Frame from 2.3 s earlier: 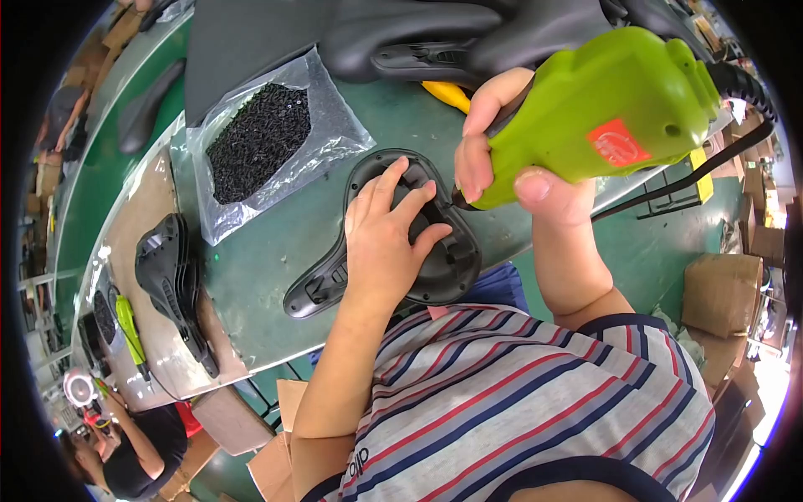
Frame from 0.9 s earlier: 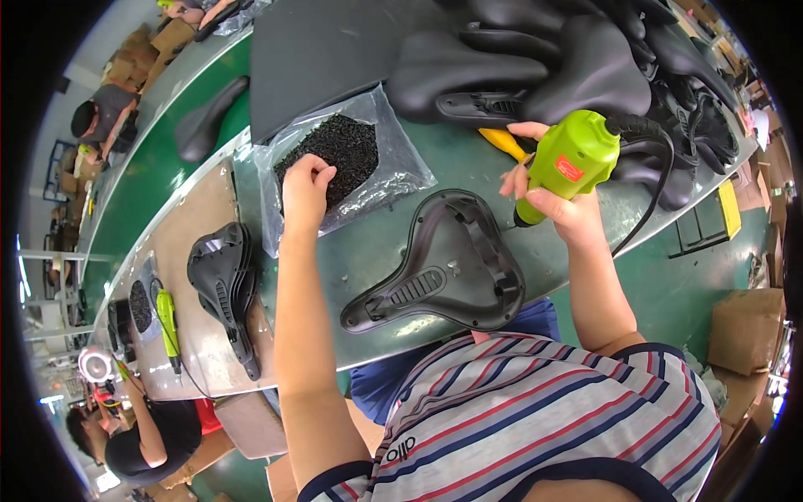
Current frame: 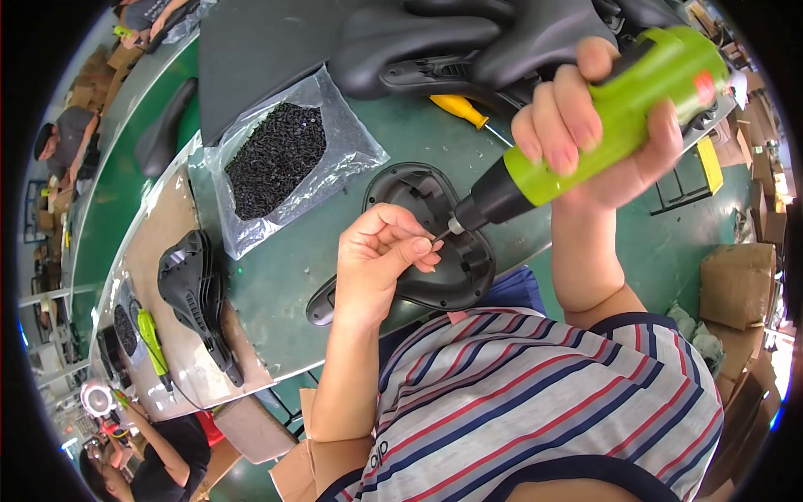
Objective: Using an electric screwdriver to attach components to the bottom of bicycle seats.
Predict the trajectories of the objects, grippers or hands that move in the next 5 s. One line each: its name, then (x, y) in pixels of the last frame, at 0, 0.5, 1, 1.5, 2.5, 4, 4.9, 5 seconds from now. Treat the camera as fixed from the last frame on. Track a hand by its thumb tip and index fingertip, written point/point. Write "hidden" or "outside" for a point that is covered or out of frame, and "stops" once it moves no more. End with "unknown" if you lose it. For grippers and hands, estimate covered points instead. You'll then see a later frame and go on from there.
green electric screwdriver: (596, 125) (572, 66) (530, 73) (523, 77) (543, 99) (401, 76) (567, 183) (571, 191)
left hand: (426, 239)/(413, 229) (441, 233)/(448, 221) (452, 238)/(453, 227) (417, 221)/(416, 211) (385, 196)/(391, 187) (441, 234)/(447, 233) (377, 222)/(393, 221) (376, 220)/(391, 217)
right hand: (673, 106)/(590, 56) (530, 92)/(470, 49) (461, 133)/(435, 95) (441, 148)/(422, 98) (624, 98)/(521, 41) (358, 160)/(338, 113) (650, 231)/(573, 135) (648, 243)/(577, 148)

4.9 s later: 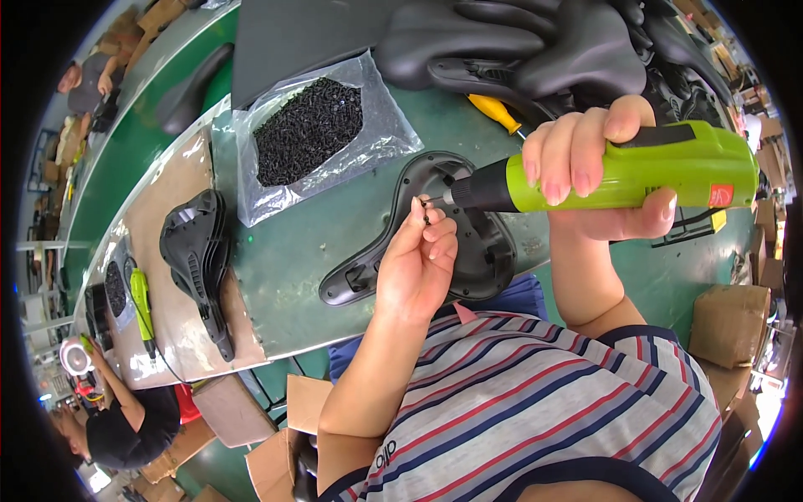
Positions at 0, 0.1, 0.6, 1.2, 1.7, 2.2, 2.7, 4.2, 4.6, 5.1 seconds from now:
green electric screwdriver: (615, 173) (617, 180) (601, 220) (583, 148) (484, 61) (461, 79) (590, 104) (615, 267) (562, 303) (631, 187)
left hand: (410, 203)/(426, 204) (409, 201)/(425, 200) (409, 200)/(422, 199) (415, 207)/(425, 191) (459, 224)/(460, 218) (457, 222)/(458, 213) (424, 231)/(418, 212) (462, 213)/(464, 213) (466, 211)/(468, 206) (436, 215)/(449, 229)
right hand: (677, 223)/(625, 132) (675, 234)/(628, 143) (641, 288)/(609, 189) (650, 161)/(591, 91) (434, 125)/(390, 80) (392, 163)/(378, 120) (672, 86)/(578, 37) (536, 358)/(490, 259) (515, 389)/(485, 317) (728, 199)/(662, 121)

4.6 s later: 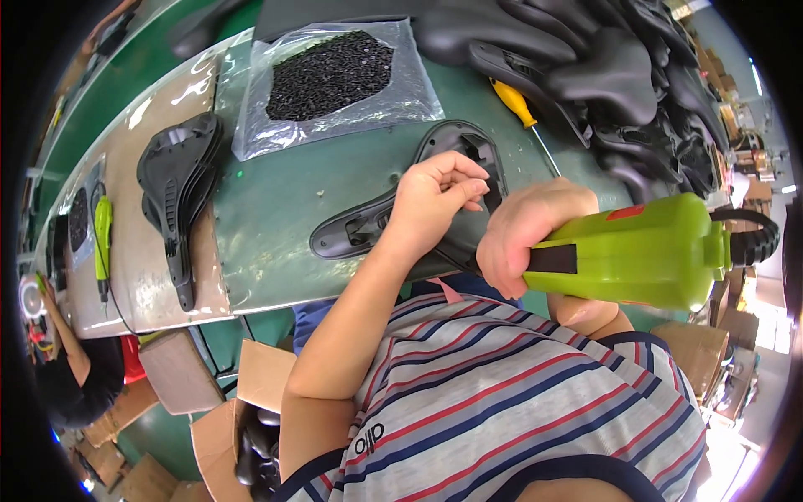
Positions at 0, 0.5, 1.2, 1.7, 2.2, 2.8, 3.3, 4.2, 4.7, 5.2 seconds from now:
green electric screwdriver: (609, 255) (659, 175) (663, 203) (677, 244) (661, 289) (681, 221) (673, 172) (646, 173) (665, 190) (666, 196)
left hand: (480, 183)/(482, 179) (460, 176)/(468, 193) (427, 125)/(416, 111) (329, 65)/(326, 68) (477, 158)/(486, 162) (486, 175)/(494, 169) (490, 207)/(491, 195) (497, 223)/(494, 217) (494, 202)/(504, 191) (494, 215)/(493, 215)
right hand: (562, 338)/(524, 268) (729, 200)/(693, 128) (692, 251)/(664, 169) (670, 298)/(644, 219) (624, 352)/(589, 294) (691, 287)/(646, 226) (711, 209)/(674, 136) (685, 169)/(648, 138) (695, 205)/(657, 159) (700, 208)/(665, 160)

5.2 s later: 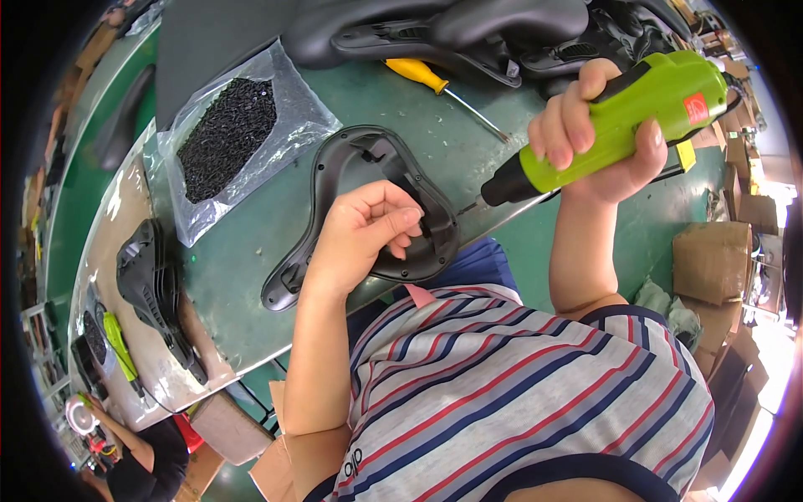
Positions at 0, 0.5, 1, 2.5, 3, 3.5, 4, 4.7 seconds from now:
green electric screwdriver: (615, 125) (620, 195) (594, 230) (589, 146) (571, 66) (483, 30) (437, 48) (452, 44)
black bicycle seat with base plate: (368, 216) (368, 216) (368, 216) (362, 222) (361, 212) (303, 482) hidden hidden
left hand: (416, 215)/(417, 215) (407, 203)/(407, 206) (407, 202)/(411, 197) (380, 187)/(364, 168) (319, 184)/(295, 177) outside (213, 454)/(208, 449) (142, 104)/(139, 80)
right hand: (670, 127)/(596, 77) (588, 272)/(520, 183) (522, 311)/(474, 235) (644, 215)/(588, 124) (608, 67)/(572, 32) (525, 16)/outside (476, 18)/(420, 11) (479, 51)/(432, 46)

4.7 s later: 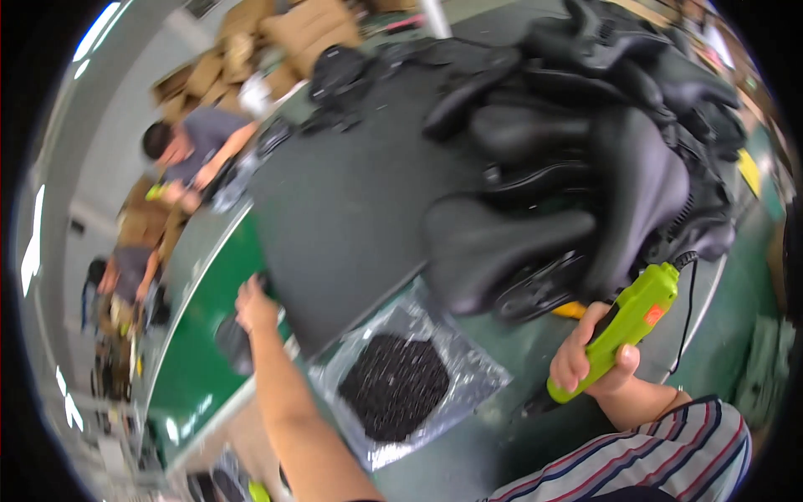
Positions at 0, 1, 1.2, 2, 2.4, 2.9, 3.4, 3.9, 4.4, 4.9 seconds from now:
green electric screwdriver: (615, 336) (689, 311) (709, 329) (609, 403) (640, 364) (703, 366) (743, 355) (697, 397) (577, 500) outside
black bicycle seat: (241, 329) (437, 489) (520, 468) (526, 463) (523, 459) (523, 459) (538, 455) (527, 454) (534, 450) (530, 456)
black plastic seat base plate: (320, 488) (320, 488) (320, 488) (320, 488) (318, 476) outside (541, 469) (525, 464) (529, 458) (522, 463)
left hand: (262, 300)/(251, 274) outside (472, 499)/(434, 480) (478, 462)/(472, 449) (346, 488)/(308, 480) outside (516, 501)/(543, 479) (503, 495)/(523, 477) (505, 488)/(517, 474) (513, 487)/(511, 476)
right hand: (638, 351)/(596, 334) (717, 308)/(688, 273) (758, 328)/(741, 291) (653, 380)/(607, 378) (695, 345)/(656, 322) (758, 347)/(737, 332) unknown

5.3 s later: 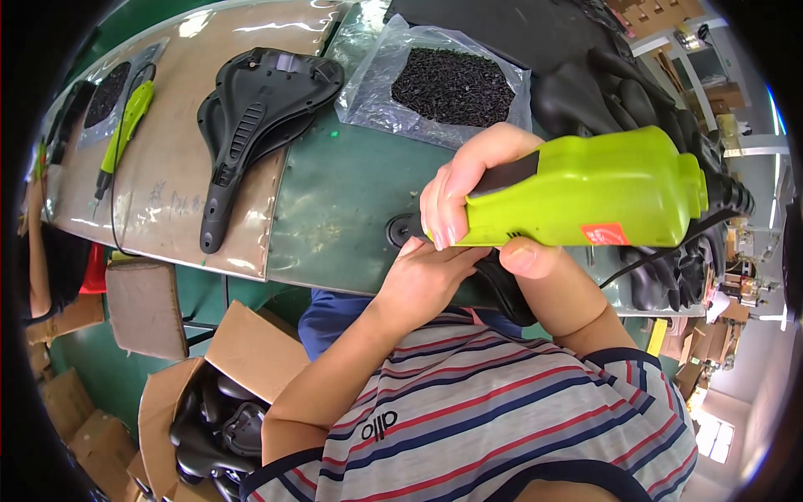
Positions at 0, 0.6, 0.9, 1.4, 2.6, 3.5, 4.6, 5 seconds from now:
green electric screwdriver: (571, 195) (523, 160) (685, 237) (666, 243) (679, 264) (691, 288) (667, 298) (698, 305)
black bicycle seat: (492, 266) (500, 252) (496, 255) (492, 250) (492, 250) (502, 253) (504, 250) (518, 252)
black plastic seat base plate: (492, 261) (504, 246) (498, 249) (493, 248) (493, 248) (502, 252) (505, 248) (519, 250)
left hand: (468, 271)/(483, 247) (464, 268)/(479, 250) (464, 269)/(482, 247) (444, 111)/(445, 107) (527, 215)/(526, 223) (529, 239)/(546, 226) (519, 246)/(546, 240) (535, 230)/(541, 226)
right hand: (507, 269)/(457, 175) (429, 236)/(420, 161) (670, 297)/(644, 197) (644, 263)/(628, 205) (704, 286)/(697, 238) (690, 311)/(687, 255) (637, 329)/(631, 268) (694, 341)/(699, 280)

